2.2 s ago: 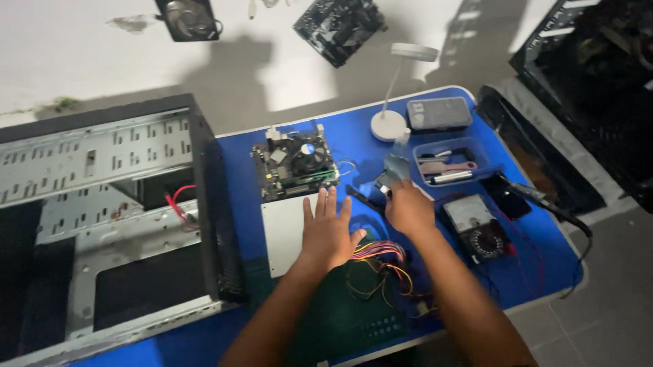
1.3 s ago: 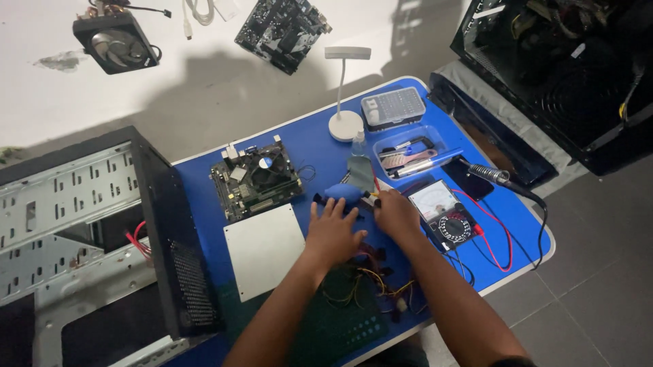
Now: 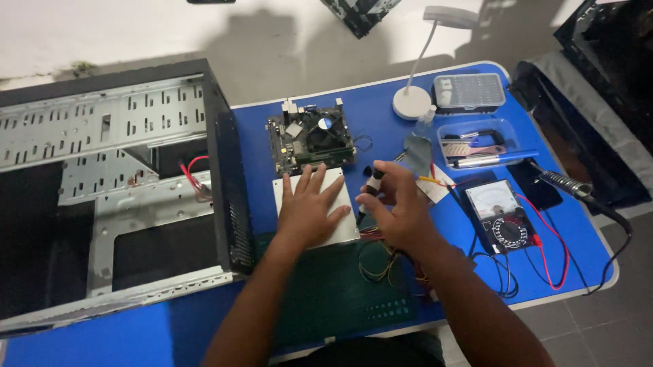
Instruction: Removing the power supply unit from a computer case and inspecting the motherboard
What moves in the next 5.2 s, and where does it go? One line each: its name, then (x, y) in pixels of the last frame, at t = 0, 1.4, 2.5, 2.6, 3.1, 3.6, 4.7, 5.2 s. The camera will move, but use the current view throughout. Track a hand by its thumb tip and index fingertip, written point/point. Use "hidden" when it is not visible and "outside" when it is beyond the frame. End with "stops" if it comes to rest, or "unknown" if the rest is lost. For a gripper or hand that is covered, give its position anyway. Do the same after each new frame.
black and silver screwdriver: (371, 190) (358, 207) stops
right hand: (363, 197)/(381, 161) (353, 215)/(352, 189) (349, 228)/(357, 195) (351, 221)/(361, 194) (357, 217)/(365, 193) (350, 222)/(355, 196) (348, 217)/(354, 194) (353, 223)/(367, 195)

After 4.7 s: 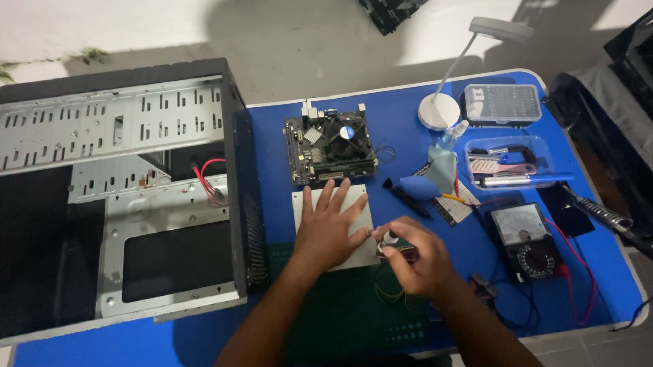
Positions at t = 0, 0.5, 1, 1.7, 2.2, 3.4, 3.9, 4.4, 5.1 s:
silver metal power supply cover: (335, 227) (334, 227) (334, 227) (335, 227) (335, 226) (338, 205) (338, 201) stops
power supply unit base with circuit board and cables: (337, 232) (336, 231) (336, 232) (338, 232) (337, 231) (340, 210) (340, 206) stops
black and silver screwdriver: (388, 240) (389, 240) (386, 236) (389, 232) (390, 234) (398, 201) (394, 194) (393, 193) (389, 201)
left hand: (370, 230)/(365, 197) (370, 231)/(365, 195) (369, 231)/(365, 195) (369, 234)/(361, 200) (349, 271)/(350, 219) (354, 248)/(351, 199) (355, 244)/(350, 195) stops
right hand: (372, 245)/(381, 222) (378, 252)/(397, 226) (387, 247)/(391, 223) (380, 242)/(391, 217) (379, 242)/(395, 217) (390, 210)/(410, 175) (393, 206)/(407, 171) (383, 209)/(404, 167) (381, 211)/(397, 175)

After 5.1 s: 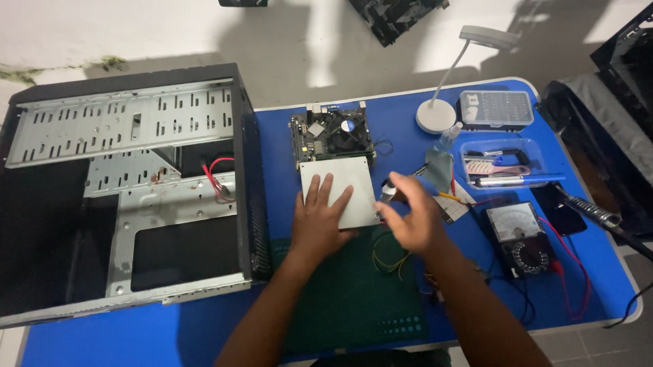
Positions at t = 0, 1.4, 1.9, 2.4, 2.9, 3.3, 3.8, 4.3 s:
black and silver screwdriver: (387, 194) (406, 177) (374, 215) (375, 213) (437, 195) (440, 201) (420, 207) (413, 209)
right hand: (379, 204)/(394, 169) (400, 190)/(432, 150) (378, 221)/(377, 217) (379, 220)/(379, 216) (444, 206)/(443, 201) (445, 209)/(447, 204) (424, 215)/(422, 204) (419, 217)/(419, 206)

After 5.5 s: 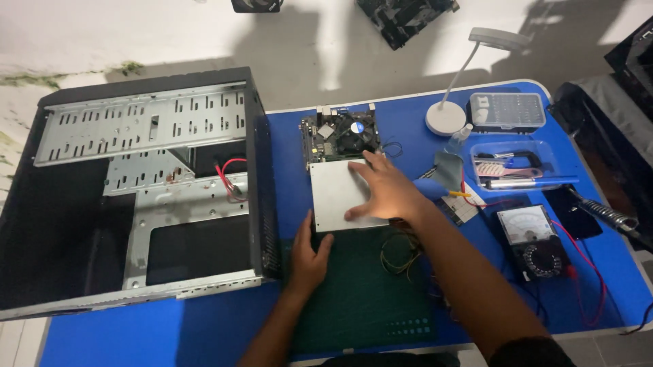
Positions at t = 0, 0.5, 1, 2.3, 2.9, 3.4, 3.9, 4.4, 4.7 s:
silver metal power supply cover: (348, 195) (347, 195) (347, 195) (349, 192) (348, 186) (346, 184) (342, 180) (366, 172) (408, 159)
left hand: (329, 236)/(309, 212) (329, 254)/(314, 236) (318, 249)/(314, 236) (327, 235)/(313, 211) (325, 231)/(311, 206) (320, 224)/(305, 202) (312, 214)/(320, 203) (320, 207)/(332, 195) (354, 216)/(356, 203)
right hand: (345, 221)/(348, 166) (344, 219)/(350, 163) (353, 194)/(373, 159) (377, 186)/(382, 183) (384, 176)/(385, 172) (383, 174)/(383, 170) (377, 174)/(379, 168) (406, 169)/(407, 155) (447, 158)/(452, 145)

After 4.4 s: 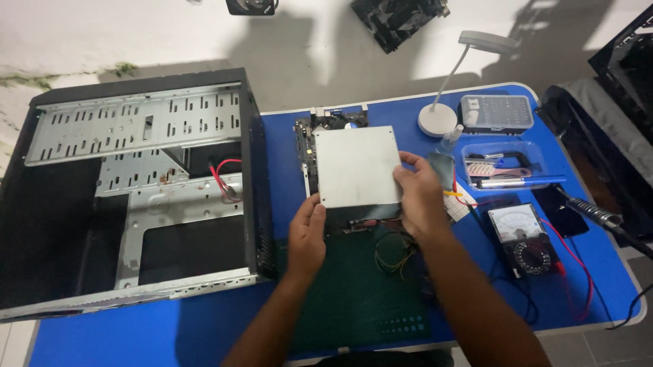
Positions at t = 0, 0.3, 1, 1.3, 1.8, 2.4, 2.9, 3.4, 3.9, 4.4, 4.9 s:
silver metal power supply cover: (358, 171) (400, 159) (423, 163) (422, 165) (437, 168) (442, 174) (445, 172) (443, 169) (425, 169) (420, 179) (422, 181)
blue rubber air blower with yellow nozzle: hidden hidden hidden hidden hidden hidden hidden hidden (345, 166) (326, 175) (325, 178)
black cleaning brush: hidden hidden hidden hidden (391, 192) hidden hidden hidden (350, 184) (338, 188) (336, 192)
left hand: (313, 205)/(325, 194) (347, 214)/(349, 202) (388, 230)/(384, 216) (388, 234)/(384, 218) (386, 211)/(387, 203) (401, 191)/(399, 186) (415, 191)/(415, 179) (398, 194)/(408, 165) (346, 194)/(337, 156) (335, 203)/(317, 162) (333, 204)/(317, 163)
right hand: (397, 168)/(399, 155) (437, 158)/(442, 145) (461, 161)/(465, 150) (461, 162)/(463, 152) (478, 164)/(478, 155) (481, 172)/(480, 162) (483, 170)/(482, 161) (485, 168)/(484, 156) (463, 167)/(465, 155) (453, 179)/(454, 167) (454, 182)/(455, 169)

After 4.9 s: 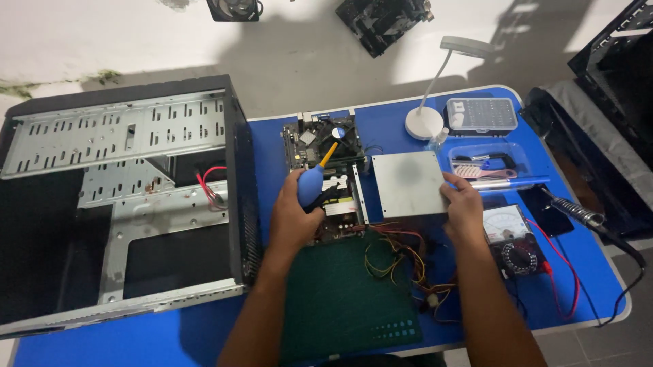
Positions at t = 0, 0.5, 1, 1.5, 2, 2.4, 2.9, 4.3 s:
blue rubber air blower with yellow nozzle: (310, 186) (311, 187) (314, 188) (315, 188) (320, 189) (320, 194) (287, 201) (286, 204)
black cleaning brush: (323, 199) (324, 200) (328, 199) (330, 197) (336, 197) (348, 199) (405, 170) (407, 172)
left hand: (320, 211)/(303, 170) (321, 213)/(306, 171) (322, 211)/(307, 170) (322, 212)/(309, 170) (326, 216)/(316, 173) (333, 213)/(315, 176) (303, 211)/(276, 190) (304, 213)/(275, 193)
right hand: (442, 185)/(442, 172) (446, 181)/(448, 172) (437, 186)/(447, 178) (434, 189)/(446, 181) (371, 200)/(369, 184) (350, 201)/(348, 191) (415, 183)/(419, 182) (408, 188)/(414, 184)

